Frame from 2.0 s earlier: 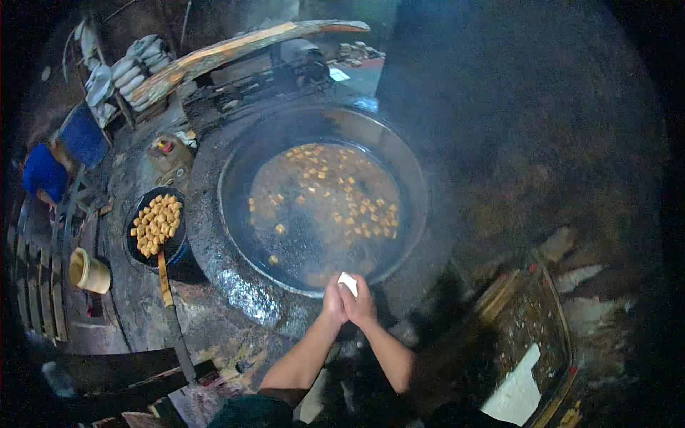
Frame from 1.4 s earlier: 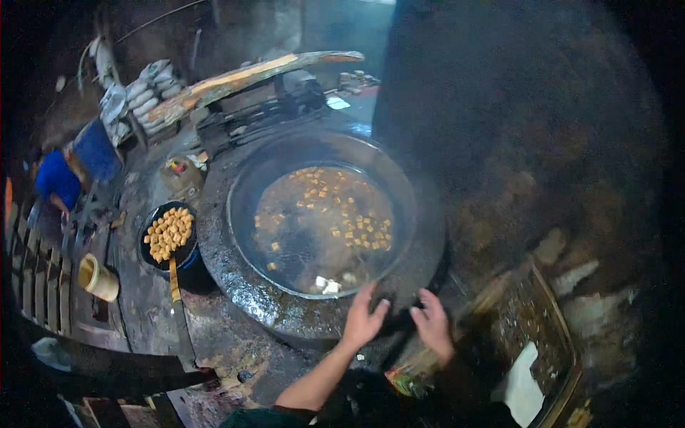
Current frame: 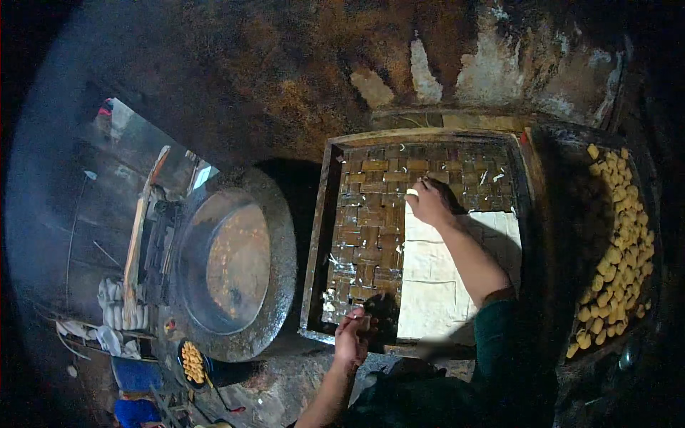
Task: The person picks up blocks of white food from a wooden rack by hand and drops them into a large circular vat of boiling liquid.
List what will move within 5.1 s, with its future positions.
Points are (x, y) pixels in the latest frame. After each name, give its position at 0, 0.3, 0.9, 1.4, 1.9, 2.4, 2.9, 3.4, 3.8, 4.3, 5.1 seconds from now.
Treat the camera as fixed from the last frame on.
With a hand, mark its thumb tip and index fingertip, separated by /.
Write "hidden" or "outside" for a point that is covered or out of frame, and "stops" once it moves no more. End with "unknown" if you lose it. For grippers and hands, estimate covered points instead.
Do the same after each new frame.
handful of white tofu cubes: (413, 194) (407, 196) (409, 214) (387, 268) (359, 327) (360, 336) (359, 339) (362, 338) (364, 337) (384, 319) (368, 329)
left hand: (361, 319)/(362, 311) (362, 324)/(362, 315) (368, 324)/(369, 316) (344, 298)/(365, 285) (340, 312)/(362, 309) (340, 321)/(360, 320) (340, 323)/(358, 322) (344, 322)/(361, 321) (345, 322)/(364, 319) (362, 308)/(382, 303) (351, 314)/(375, 305)
right hand: (407, 200)/(415, 186) (407, 201)/(412, 188) (407, 219)/(407, 204) (352, 314)/(353, 299) (405, 238)/(407, 226) (416, 233)/(423, 221) (429, 237)/(434, 221) (433, 238)/(437, 217) (433, 239)/(433, 221) (372, 297)/(375, 291) (404, 249)/(409, 238)

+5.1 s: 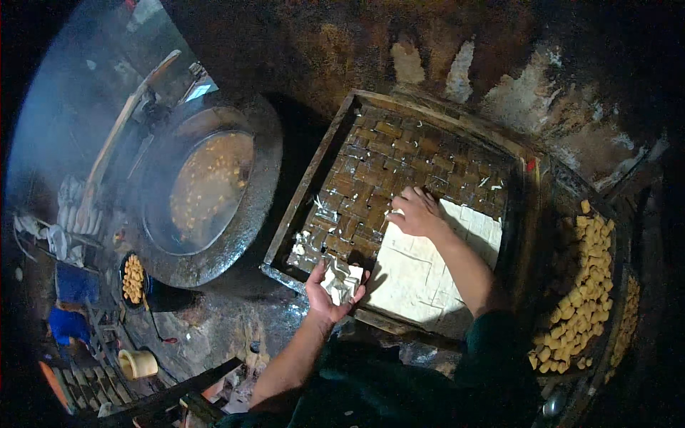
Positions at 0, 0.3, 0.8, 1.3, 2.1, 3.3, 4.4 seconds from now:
handful of white tofu cubes: (340, 281) (342, 281) (344, 281) (348, 283) (340, 282) (341, 265) (251, 222)
left hand: (324, 261)/(352, 260) (326, 263)/(350, 261) (326, 264)/(356, 262) (330, 265)/(353, 261) (324, 263)/(354, 263) (322, 252)/(349, 246) (238, 221)/(247, 208)
right hand: (396, 215)/(403, 207) (401, 221)/(408, 212) (409, 219)/(419, 207) (408, 204)/(415, 195) (396, 233)/(401, 215) (367, 262)/(354, 245) (244, 233)/(248, 212)

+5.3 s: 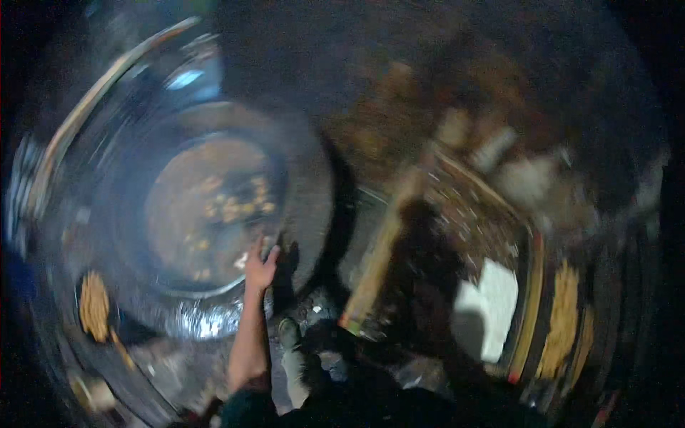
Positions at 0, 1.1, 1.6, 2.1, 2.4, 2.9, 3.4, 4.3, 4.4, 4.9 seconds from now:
handful of white tofu cubes: hidden hidden (419, 323) (419, 324) (421, 324) (440, 328) (426, 328) (431, 328) (432, 328) (444, 336)
left hand: (279, 250)/(266, 240) (438, 313)/(445, 311) (427, 322)/(424, 315) (426, 323)/(424, 316) (428, 322)/(426, 317) (425, 314)/(439, 309) (419, 314)/(434, 313) (421, 312)/(438, 313) (423, 311)/(440, 311) (429, 318)/(445, 310)
right hand: (419, 307)/(424, 291) (456, 297)/(461, 281) (445, 287)/(445, 282) (461, 296)/(465, 287) (463, 300)/(466, 290) (446, 337)/(451, 316) (459, 305)/(463, 290) (463, 293)/(467, 284) (457, 307)/(456, 298) (452, 337)/(451, 329)

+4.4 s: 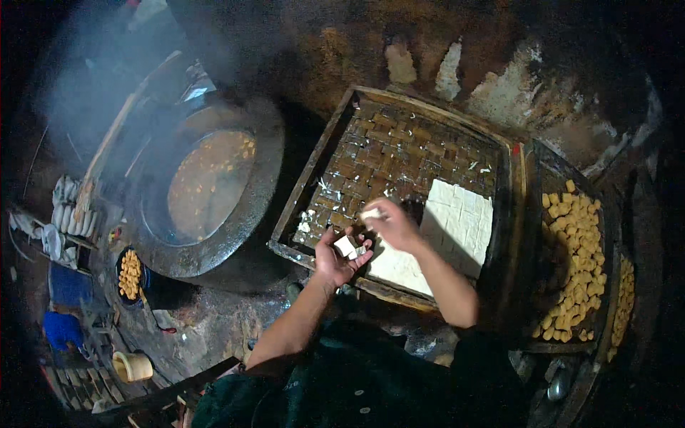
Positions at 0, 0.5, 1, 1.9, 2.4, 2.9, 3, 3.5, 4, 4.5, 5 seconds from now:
handful of white tofu cubes: (350, 247) (343, 248) (341, 243) (343, 252) (343, 253) (345, 254) (345, 254) (345, 252) (345, 247) (329, 243) (327, 244)
handful of white tofu cubes: hidden hidden hidden hidden hidden hidden hidden (395, 230) (391, 231) (388, 232) (371, 247)
left hand: (335, 228)/(357, 229) (333, 232)/(356, 225) (323, 225)/(343, 221) (326, 231)/(347, 230) (326, 231)/(347, 230) (330, 234)/(349, 233) (330, 234)/(350, 233) (329, 231)/(347, 230) (330, 227)/(350, 225) (311, 225)/(331, 222) (308, 225)/(328, 221)
right hand: (372, 223)/(371, 213) (336, 244)/(334, 234) (385, 240)/(387, 226) (386, 241)/(388, 229) (389, 233)/(387, 225) (386, 251)/(386, 235) (387, 252)/(386, 235) (392, 236)/(397, 226) (386, 245)/(385, 231) (387, 238)/(388, 228) (371, 255)/(377, 235)

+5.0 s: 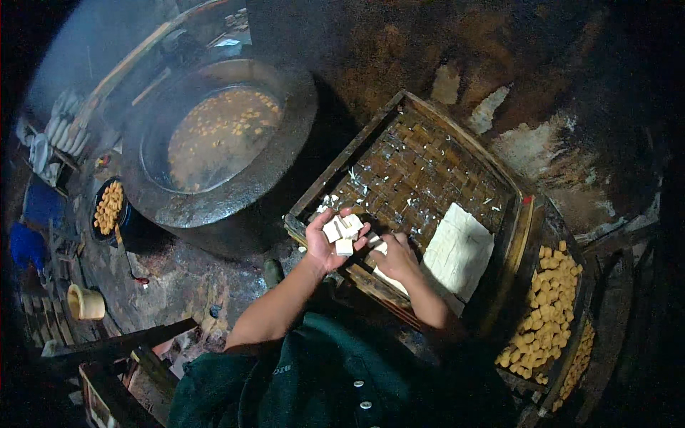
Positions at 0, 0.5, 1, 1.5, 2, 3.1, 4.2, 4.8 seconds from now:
handful of white tofu cubes: (344, 232) (335, 230) (312, 224) (224, 177) (218, 180) hidden hidden hidden
handful of white tofu cubes: (380, 246) (381, 241) (382, 236) (265, 172) hidden (222, 155) hidden hidden
left hand: (331, 209)/(352, 210) (321, 208)/(344, 208) (293, 202)/(314, 197) (216, 161)/(226, 161) (246, 162)/(249, 165) (229, 145)/(239, 142) (253, 199)/(248, 184) (352, 249)/(350, 225)
right hand: (378, 254)/(388, 237) (377, 253)/(373, 239) (374, 227)/(370, 216) (269, 166)/(265, 176) (254, 178)/(261, 174) (216, 155)/(221, 143) (350, 240)/(361, 226) (387, 257)/(397, 242)

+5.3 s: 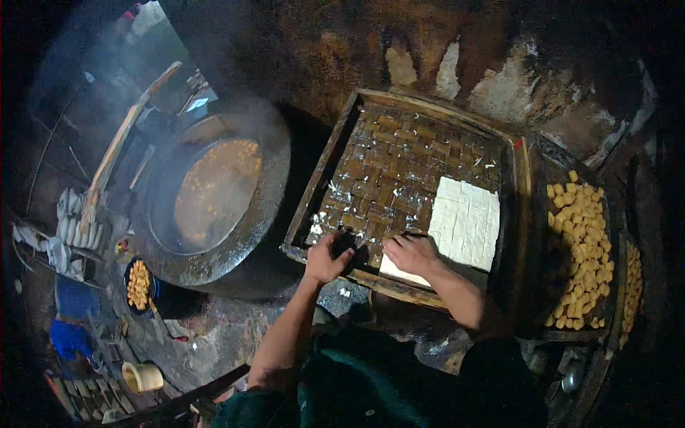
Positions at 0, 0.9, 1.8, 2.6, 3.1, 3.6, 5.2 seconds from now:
handful of white tofu cubes: (394, 265) (388, 263) (384, 264) (376, 246) (365, 248) (349, 251) (375, 251)
left hand: (353, 252)/(340, 233) (349, 251)/(336, 235) (341, 250)/(334, 238) (370, 231)/(384, 232) (358, 231)/(376, 231) (337, 232)/(353, 231) (360, 235)/(381, 228)
right hand: (390, 253)/(390, 241) (377, 271)/(386, 258) (379, 271)/(384, 258) (373, 250)/(378, 228) (384, 244)/(379, 233) (383, 281)/(385, 267) (395, 228)/(390, 228)

